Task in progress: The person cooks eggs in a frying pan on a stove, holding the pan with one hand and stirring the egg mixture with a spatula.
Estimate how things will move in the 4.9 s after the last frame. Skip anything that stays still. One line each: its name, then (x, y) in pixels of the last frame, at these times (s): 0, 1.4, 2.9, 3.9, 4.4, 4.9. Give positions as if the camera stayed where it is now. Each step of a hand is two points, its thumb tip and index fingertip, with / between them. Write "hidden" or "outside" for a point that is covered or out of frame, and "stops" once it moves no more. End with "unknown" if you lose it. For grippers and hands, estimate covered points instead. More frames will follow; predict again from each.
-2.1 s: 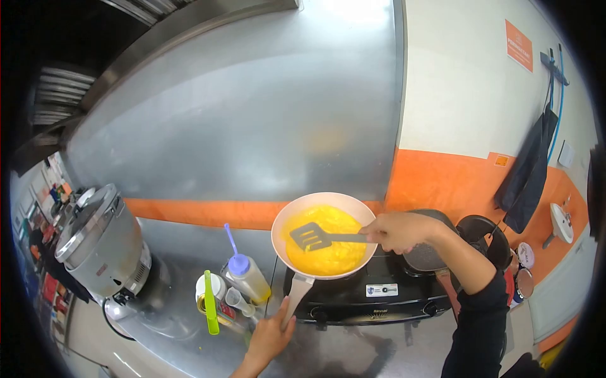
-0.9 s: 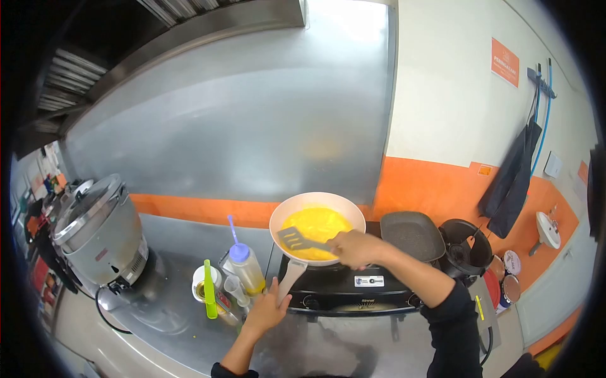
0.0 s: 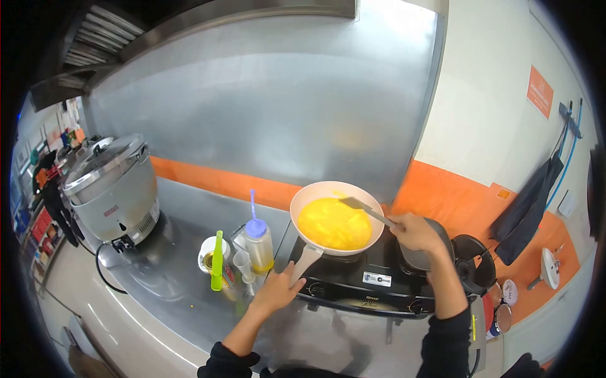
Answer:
grey slotted spatula: (370, 212) (359, 202) (340, 205) (335, 208) (376, 228) (334, 215)
left hand: (301, 280)/(288, 263) (294, 294)/(284, 277) (301, 290)/(290, 274) (304, 287)/(295, 263) (265, 316)/(258, 308) (254, 352)/(251, 348)
right hand: (395, 227)/(392, 230) (382, 203)/(375, 198) (376, 193)/(359, 195) (354, 217)/(354, 218) (404, 220)/(399, 219) (352, 213)/(355, 211)

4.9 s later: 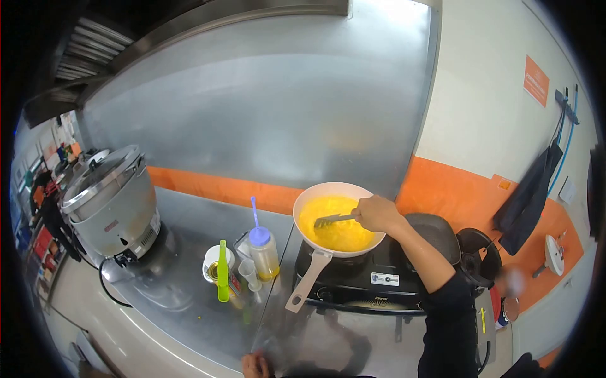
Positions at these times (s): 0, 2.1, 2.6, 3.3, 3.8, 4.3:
grey slotted spatula: (339, 218) hidden hidden (362, 237) (353, 212) (363, 214)

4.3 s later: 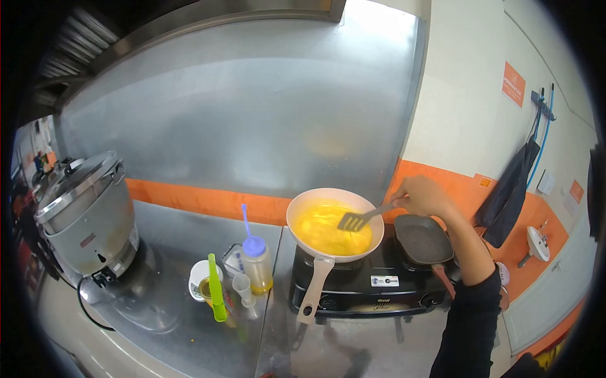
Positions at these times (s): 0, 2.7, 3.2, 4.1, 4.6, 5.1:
grey slotted spatula: (369, 215) (372, 238) (359, 211) (369, 238) (354, 217) (370, 237)
right hand: (396, 201)/(393, 200) (399, 229)/(400, 227) (383, 212)/(382, 214) (402, 235)/(395, 234) (375, 225)/(375, 223) (407, 223)/(394, 223)

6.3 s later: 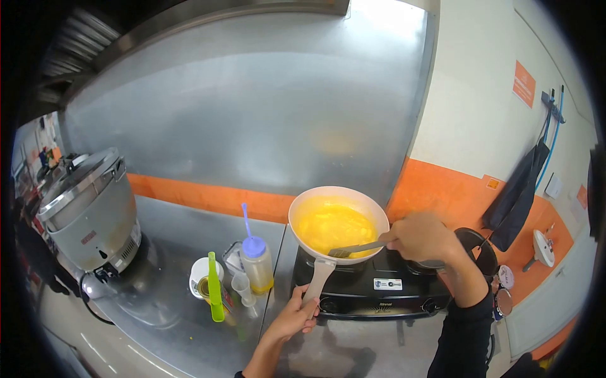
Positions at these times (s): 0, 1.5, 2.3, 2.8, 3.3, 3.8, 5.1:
grey slotted spatula: (361, 248) (351, 225) (376, 241) (345, 214) (366, 220) (335, 229) (360, 214)
right hand: (395, 242)/(389, 238) (376, 227)/(377, 222) (413, 229)/(406, 226) (366, 213)/(366, 209) (396, 208)/(391, 205) (360, 234)/(359, 228) (381, 210)/(382, 209)

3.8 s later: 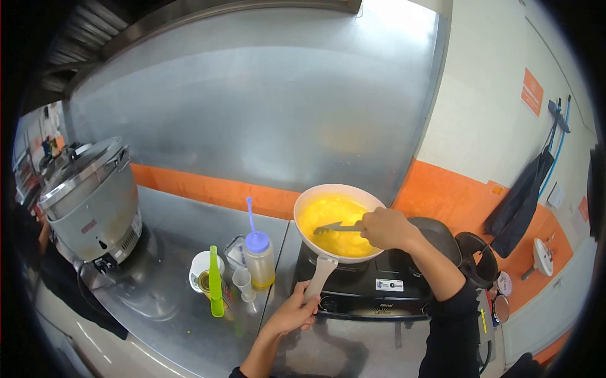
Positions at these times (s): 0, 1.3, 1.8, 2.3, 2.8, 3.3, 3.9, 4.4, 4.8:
grey slotted spatula: (341, 228) (365, 214) (378, 219) (385, 226) (345, 212) (390, 234) (340, 213) (338, 249) (329, 211)
pale pink frying pan: (342, 223) (344, 223) (343, 223) (343, 223) (344, 221) (346, 222) (350, 223) (351, 226) (354, 227)
right hand: (366, 234)/(365, 228) (387, 210)/(388, 209) (410, 210)/(405, 206) (404, 236)/(397, 233) (377, 218)/(366, 213) (427, 225)/(417, 223) (358, 230)/(355, 236) (371, 272)/(371, 274) (314, 242)/(317, 246)

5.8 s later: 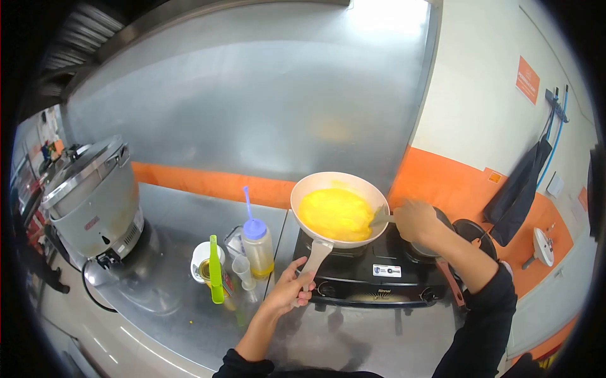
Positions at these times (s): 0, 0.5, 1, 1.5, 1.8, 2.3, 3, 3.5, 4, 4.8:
grey slotted spatula: (384, 218) (347, 189) (384, 223) (350, 204) (346, 199) (383, 226) (345, 201) (374, 228) (332, 205) (378, 228)
right hand: (400, 223)/(400, 220) (379, 189)/(373, 185) (419, 200)/(415, 199) (371, 199)/(371, 196) (367, 200)/(369, 196) (405, 216)/(400, 215) (362, 197)/(366, 196) (399, 220)/(393, 219) (352, 208)/(350, 204) (406, 226)/(398, 225)

